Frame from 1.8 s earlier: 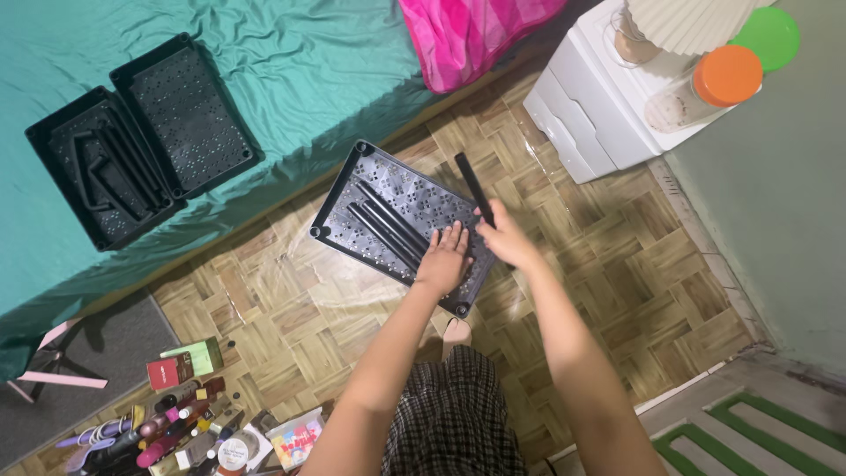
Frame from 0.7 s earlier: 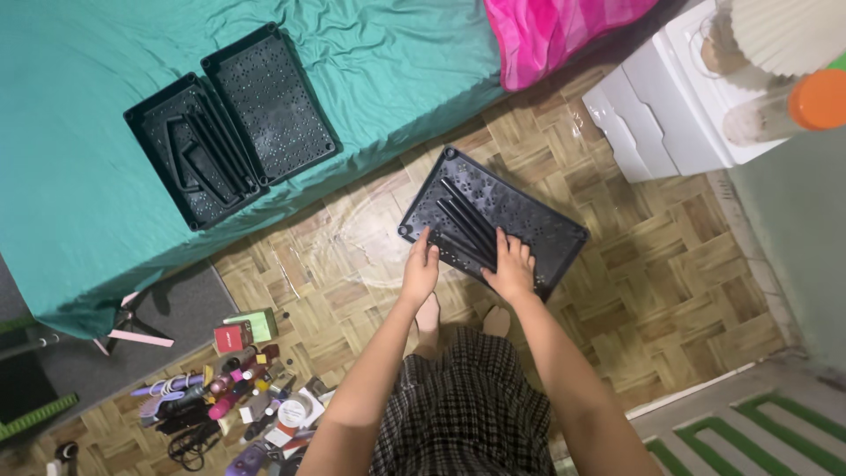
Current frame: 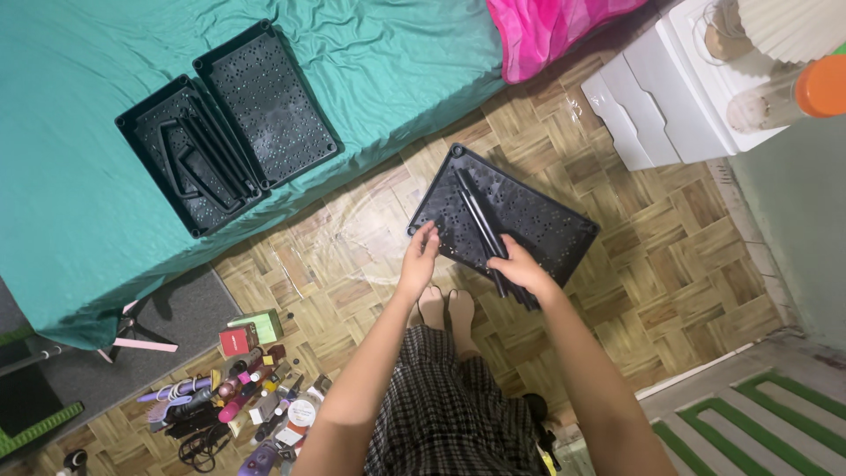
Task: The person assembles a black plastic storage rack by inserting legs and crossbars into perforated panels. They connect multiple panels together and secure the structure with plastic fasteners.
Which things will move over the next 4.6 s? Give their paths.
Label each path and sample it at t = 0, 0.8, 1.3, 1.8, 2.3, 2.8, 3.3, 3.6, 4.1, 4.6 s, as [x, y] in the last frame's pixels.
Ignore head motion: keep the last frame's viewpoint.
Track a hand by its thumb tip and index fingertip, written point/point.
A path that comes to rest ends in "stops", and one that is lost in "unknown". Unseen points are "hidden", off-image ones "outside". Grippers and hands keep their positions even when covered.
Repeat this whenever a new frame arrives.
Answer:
bundle of black rods: [493, 238] [377, 293] [283, 267] [251, 183] [267, 157] [261, 157] [254, 155] [256, 148] [243, 169] [243, 169]
left hand: [435, 235]/[433, 221] [291, 242]/[303, 227] [214, 255]/[207, 236] [229, 216]/[219, 193] [256, 179]/[239, 163] [252, 175]/[232, 156] [265, 200]/[254, 170] [255, 204]/[245, 174] [270, 241]/[258, 211] [329, 303]/[326, 268]
right hand: [489, 262]/[492, 238] [348, 326]/[338, 302] [228, 291]/[227, 279] [219, 190]/[220, 174] [247, 155]/[248, 147] [262, 159]/[269, 140] [263, 171]/[260, 150] [275, 175]/[272, 153] [287, 217]/[293, 186] [375, 301]/[386, 274]

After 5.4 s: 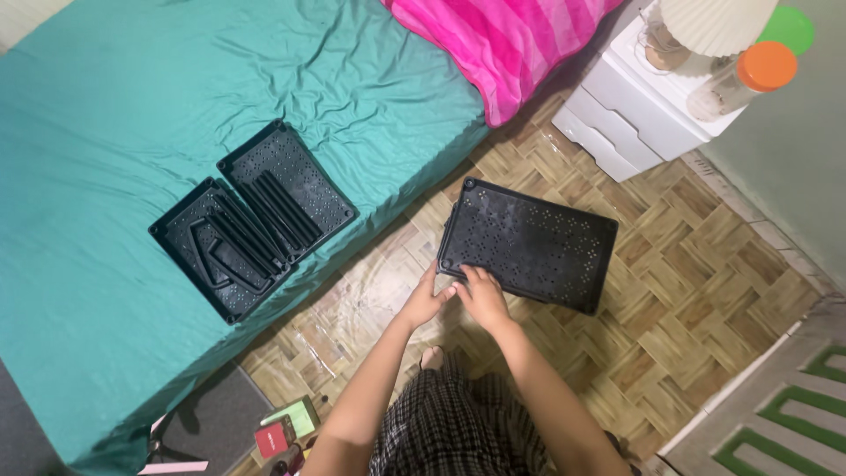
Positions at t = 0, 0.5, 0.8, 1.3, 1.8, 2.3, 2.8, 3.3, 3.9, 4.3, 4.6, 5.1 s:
black perforated tray: [529, 246] [530, 239] [528, 231] [522, 229] [522, 238] [530, 230] [530, 225] [489, 204] [515, 208] [518, 204] [522, 203] [531, 192]
black plastic storage rack: hidden hidden hidden [511, 289] [508, 294] [507, 284] [458, 262] [442, 248] [457, 217] stops
left hand: [454, 289]/[436, 258] [448, 268]/[446, 254] [449, 260]/[448, 249] [439, 257]/[442, 248] [440, 264]/[445, 250] [445, 249]/[448, 243] [444, 248]/[448, 238] [403, 205]/[398, 200] [454, 279]/[460, 264] [447, 261]/[453, 250] [450, 254]/[455, 241] [457, 257]/[464, 242]
right hand: [457, 285]/[463, 266] [461, 274]/[455, 267] [460, 266]/[455, 263] [449, 271]/[445, 270] [442, 276]/[448, 275] [449, 262]/[452, 261] [451, 260]/[453, 254] [483, 284]/[488, 281] [452, 259]/[456, 247] [449, 278]/[457, 271] [447, 269]/[452, 265] [460, 265]/[466, 259]

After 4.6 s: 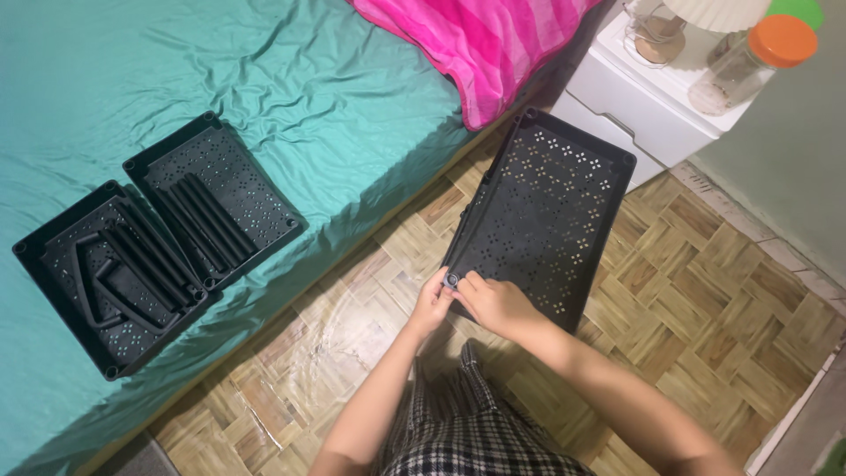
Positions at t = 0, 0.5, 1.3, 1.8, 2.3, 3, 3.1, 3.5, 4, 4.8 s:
black perforated tray: [542, 222] [550, 205] [540, 204] [549, 211] [552, 225] [562, 215] [565, 208] [567, 204] [557, 195] [552, 213]
black plastic storage rack: [469, 219] [467, 225] [466, 219] [473, 214] [479, 219] [477, 223] [477, 223] [480, 226] [476, 231] [489, 304]
left hand: [453, 286]/[459, 271] [467, 284]/[473, 267] [463, 285]/[473, 273] [456, 276]/[463, 270] [448, 262]/[464, 269] [469, 281]/[472, 271] [475, 274]/[478, 268] [483, 270]/[486, 267] [466, 257]/[473, 256] [442, 254]/[463, 273]
right hand: [457, 297]/[464, 290] [476, 291]/[483, 284] [478, 294]/[480, 286] [463, 288]/[470, 282] [453, 295]/[473, 287] [465, 285]/[486, 281] [471, 281]/[494, 276] [481, 277]/[506, 271] [476, 269]/[496, 265] [442, 245]/[460, 254]

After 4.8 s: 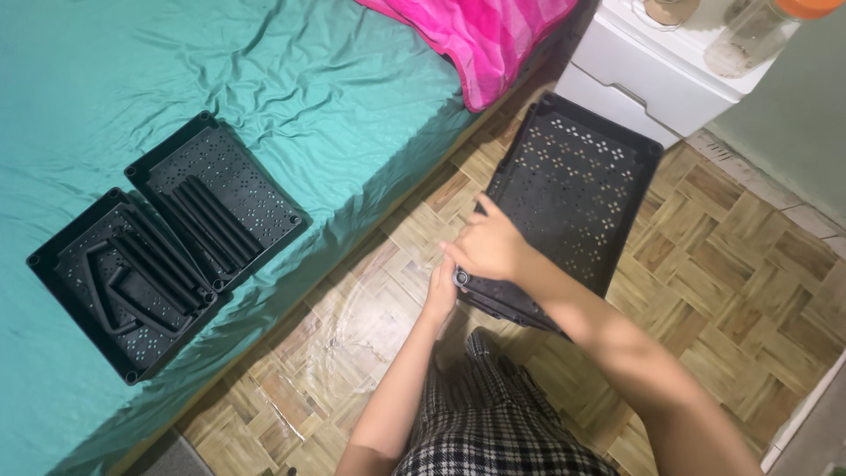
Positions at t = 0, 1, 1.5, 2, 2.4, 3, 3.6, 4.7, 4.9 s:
black perforated tray: [560, 212] [550, 216] [550, 206] [537, 206] [553, 223] [557, 233] [560, 244] [565, 252] [560, 251]
black plastic storage rack: [496, 304] [488, 308] [474, 291] [430, 258] [437, 249] [440, 249] hidden hidden [442, 254]
left hand: [447, 253]/[468, 272] [437, 252]/[451, 273] [425, 218]/[440, 222] [467, 316]/[468, 285] [449, 296]/[457, 277] [450, 299]/[462, 280] [422, 280]/[444, 269] [431, 288]/[454, 273] [434, 289]/[459, 294]
right hand: [445, 247]/[465, 255] [488, 246]/[492, 250] [564, 316]/[556, 302] [487, 300]/[498, 293] [460, 305]/[476, 288] [462, 309]/[477, 298] [423, 287]/[444, 278] [432, 292]/[437, 289] [461, 325]/[480, 304]

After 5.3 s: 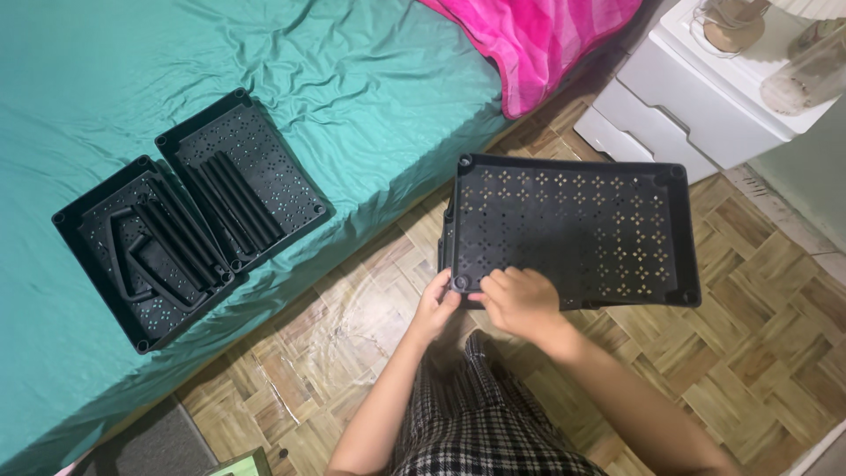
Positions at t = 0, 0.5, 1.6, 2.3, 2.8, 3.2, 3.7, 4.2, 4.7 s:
black perforated tray: [575, 231] [579, 227] [551, 233] [546, 202] [580, 191] [583, 207] [590, 222] [586, 220] [573, 216]
black plastic storage rack: [448, 251] [502, 327] [478, 288] [467, 240] [477, 247] [499, 291] [500, 300] [504, 306] [503, 325]
left hand: [456, 292]/[467, 275] [462, 274]/[468, 263] [422, 204]/[423, 191] [503, 328]/[511, 308] [503, 283]/[513, 278] [499, 277]/[509, 269] [504, 279]/[512, 270] [495, 282]/[518, 278] [473, 292]/[500, 292]
right hand: [478, 294]/[493, 296] [472, 275]/[495, 280] [546, 315]/[560, 317] [506, 329]/[508, 301] [517, 287]/[527, 285] [509, 279]/[524, 279] [511, 285]/[528, 289] [517, 290]/[532, 293] [508, 302]/[521, 302]

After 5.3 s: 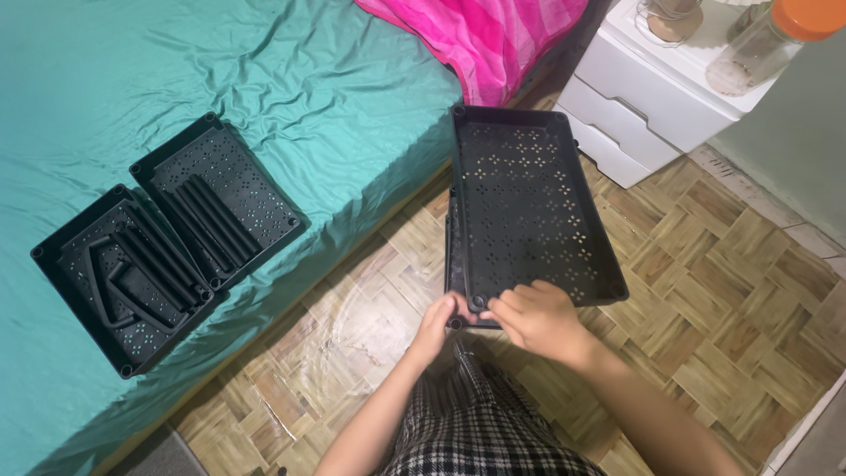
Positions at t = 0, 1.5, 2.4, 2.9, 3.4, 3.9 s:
black perforated tray: [531, 209] [347, 143] [334, 157] [288, 144] stops
black plastic storage rack: [457, 264] [425, 233] [425, 233] [425, 233] [425, 233] [442, 262]
black rack leg tube: hidden hidden hidden [378, 277] [378, 277] [397, 313]
left hand: [449, 299]/[465, 313] [309, 217]/[280, 191] [320, 209]/[292, 189] [362, 254]/[354, 225] [377, 312]/[389, 282] [422, 318]/[420, 291]
right hand: [489, 315]/[494, 309] [414, 166]/[409, 144] [376, 171]/[378, 137] [404, 215]/[402, 186] [444, 293]/[427, 267] [408, 309]/[411, 304]

